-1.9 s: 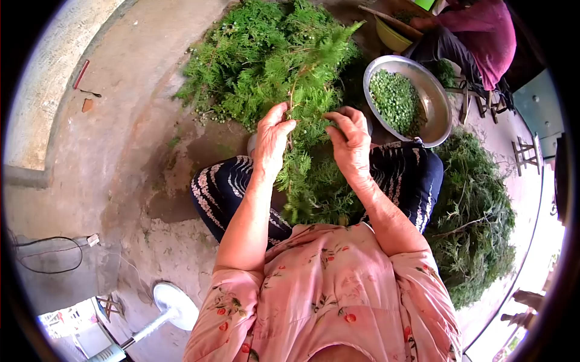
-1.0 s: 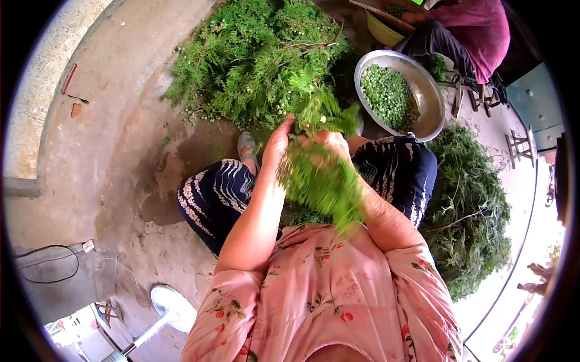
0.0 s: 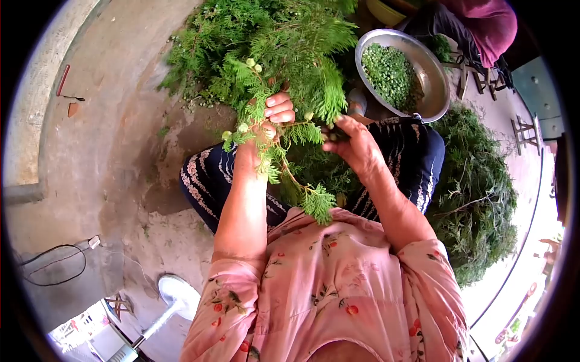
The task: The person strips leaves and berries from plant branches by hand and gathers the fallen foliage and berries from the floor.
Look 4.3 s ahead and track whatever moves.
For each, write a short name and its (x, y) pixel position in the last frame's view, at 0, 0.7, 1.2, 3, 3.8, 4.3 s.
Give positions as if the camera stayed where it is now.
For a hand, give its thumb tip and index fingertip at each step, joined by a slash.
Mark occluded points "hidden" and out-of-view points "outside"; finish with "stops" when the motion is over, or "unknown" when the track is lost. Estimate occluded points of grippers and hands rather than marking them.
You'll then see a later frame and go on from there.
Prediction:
green cypress branch with berries: (290, 100) (286, 100) (285, 97) (274, 93) (277, 95) (260, 87)
handful of green cypress berries: (332, 136) (307, 165) (304, 164) hidden hidden hidden
left hand: (262, 92)/(269, 97) (272, 94)/(278, 90) (268, 84)/(279, 93) (278, 101)/(277, 111) (291, 103)/(284, 118) (258, 94)/(260, 101)
right hand: (340, 114)/(334, 122) (298, 146)/(301, 161) (302, 129)/(289, 148) (437, 79)/(431, 77) (297, 137)/(294, 147) (355, 126)/(346, 128)

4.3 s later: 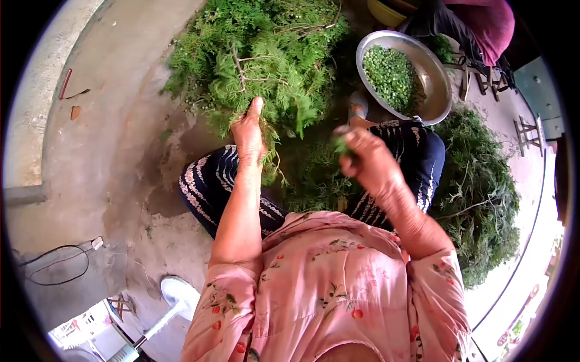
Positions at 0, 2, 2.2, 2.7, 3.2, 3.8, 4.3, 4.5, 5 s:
green cypress branch with berries: (258, 92) (284, 132) (279, 137) (309, 129) (300, 121) (289, 118) (288, 122) (287, 123) (290, 116)
handful of green cypress berries: (341, 145) hidden hidden (327, 139) (318, 152) (325, 162) (349, 185) (356, 142) hidden
left hand: (256, 99)/(258, 105) (285, 116)/(281, 122) (298, 123)/(293, 120) (293, 131)/(297, 134) (304, 120)/(292, 126) (309, 109)/(298, 117) (295, 96)/(287, 109) (291, 94)/(286, 106) (301, 96)/(292, 106)
right hand: (352, 131)/(343, 133) (332, 107)/(334, 89) (302, 125)/(299, 99) (321, 116)/(320, 118) (306, 126)/(314, 131) (319, 141)/(316, 154) (350, 162)/(344, 175) (358, 128)/(350, 129) (299, 150)/(302, 153)

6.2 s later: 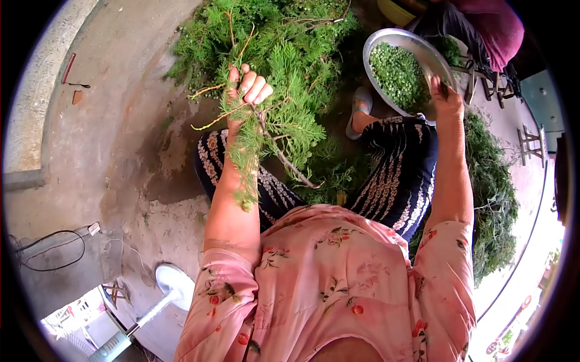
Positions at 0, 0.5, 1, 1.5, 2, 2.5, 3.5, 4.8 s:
green cypress branch with berries: (263, 110) (265, 95) (298, 100) (307, 120) (304, 124) (290, 109) (284, 109) (296, 120)
left hand: (233, 68)/(245, 69) (238, 61)/(252, 65) (297, 92)/(288, 86) (306, 148)/(304, 120) (305, 145)/(301, 141) (282, 116)/(276, 106) (263, 105)/(270, 110) (278, 134)/(268, 125)
right hand: (448, 85)/(440, 78) (283, 149)/(278, 161) (294, 125)/(289, 137) (300, 135)/(302, 143) (304, 155)/(311, 154) (305, 170)/(312, 185) (338, 121)/(333, 126) (314, 130)/(321, 141)

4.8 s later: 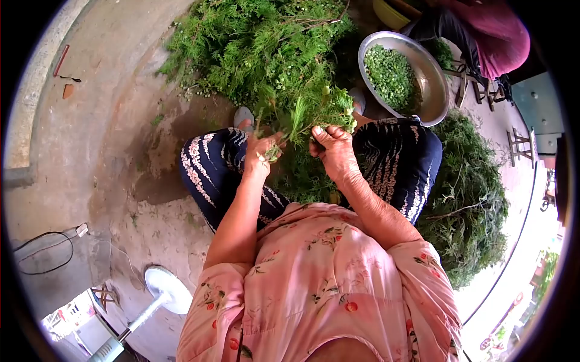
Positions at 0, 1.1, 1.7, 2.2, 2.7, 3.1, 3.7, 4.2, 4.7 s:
green cypress branch with berries: (295, 118) (307, 147) (315, 148) (316, 147) (314, 149) (318, 151) (328, 146) (318, 146) (308, 138)
left hand: (276, 132)/(265, 122) (307, 133)/(305, 132) (317, 142)/(315, 151) (318, 139)/(313, 149) (323, 155)/(318, 160) (325, 158)/(320, 164) (340, 167)/(330, 168) (350, 176)/(339, 176) (337, 200)/(332, 198)
right hand: (315, 128)/(321, 139) (331, 103)/(319, 112) (350, 103)/(349, 112) (319, 124)/(332, 125) (325, 125)/(330, 114) (386, 101)/(383, 108) (457, 71)/(447, 72) (390, 77)/(389, 78) (337, 103)/(330, 116)

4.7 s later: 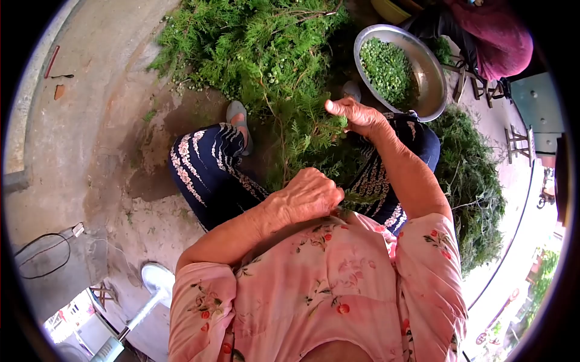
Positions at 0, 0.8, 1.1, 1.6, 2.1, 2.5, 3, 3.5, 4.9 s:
green cypress branch with berries: (301, 136) (290, 73) (298, 79) (288, 94) (274, 78) (283, 86) (232, 36) outside (232, 2)
handful of green cypress berries: hidden (326, 116) (317, 123) (310, 129) (292, 144) (295, 146) hidden hidden hidden
left hand: (331, 200)/(325, 197) (297, 139)/(309, 130) (280, 151)/(292, 142) (291, 146)/(307, 126) (267, 103)/(279, 106) (271, 94)/(276, 96) (209, 41)/(217, 40) (230, 11)/(239, 5) (254, 19)/(252, 13)
right hand: (331, 99)/(324, 111) (323, 100)/(320, 101) (315, 105)/(310, 106) (305, 112)/(303, 119) (286, 126)/(284, 135) (291, 124)/(288, 136) (385, 78)/(372, 89) (434, 53)/(440, 53) (283, 20)/(287, 27)

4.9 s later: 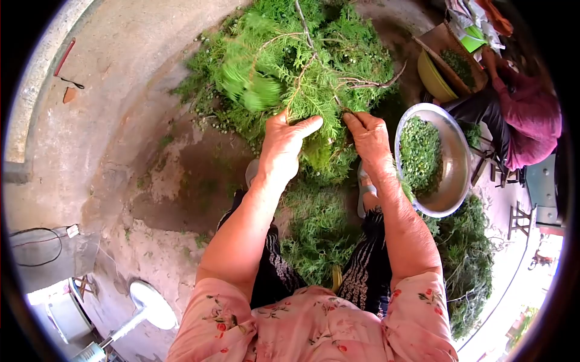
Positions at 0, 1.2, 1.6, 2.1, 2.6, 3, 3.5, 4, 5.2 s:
green cypress branch with berries: (292, 72) (417, 115) hidden hidden hidden hidden hidden hidden hidden
left hand: (319, 119)/(316, 105) (329, 123)/(331, 119) (329, 127)/(331, 122) (288, 119)/(291, 117) (200, 119)/(202, 117) (199, 116)/(204, 114) (201, 121)/(206, 122) (254, 168)/(257, 168) (264, 182)/(263, 166)
right hand: (346, 117)/(347, 123) (450, 162)/(447, 165) (501, 280)/(495, 286) (456, 177)/(450, 181) (389, 158)/(381, 156) (355, 173)/(354, 174) (313, 193)/(314, 189) (287, 196)/(287, 191) (279, 181)/(280, 174)

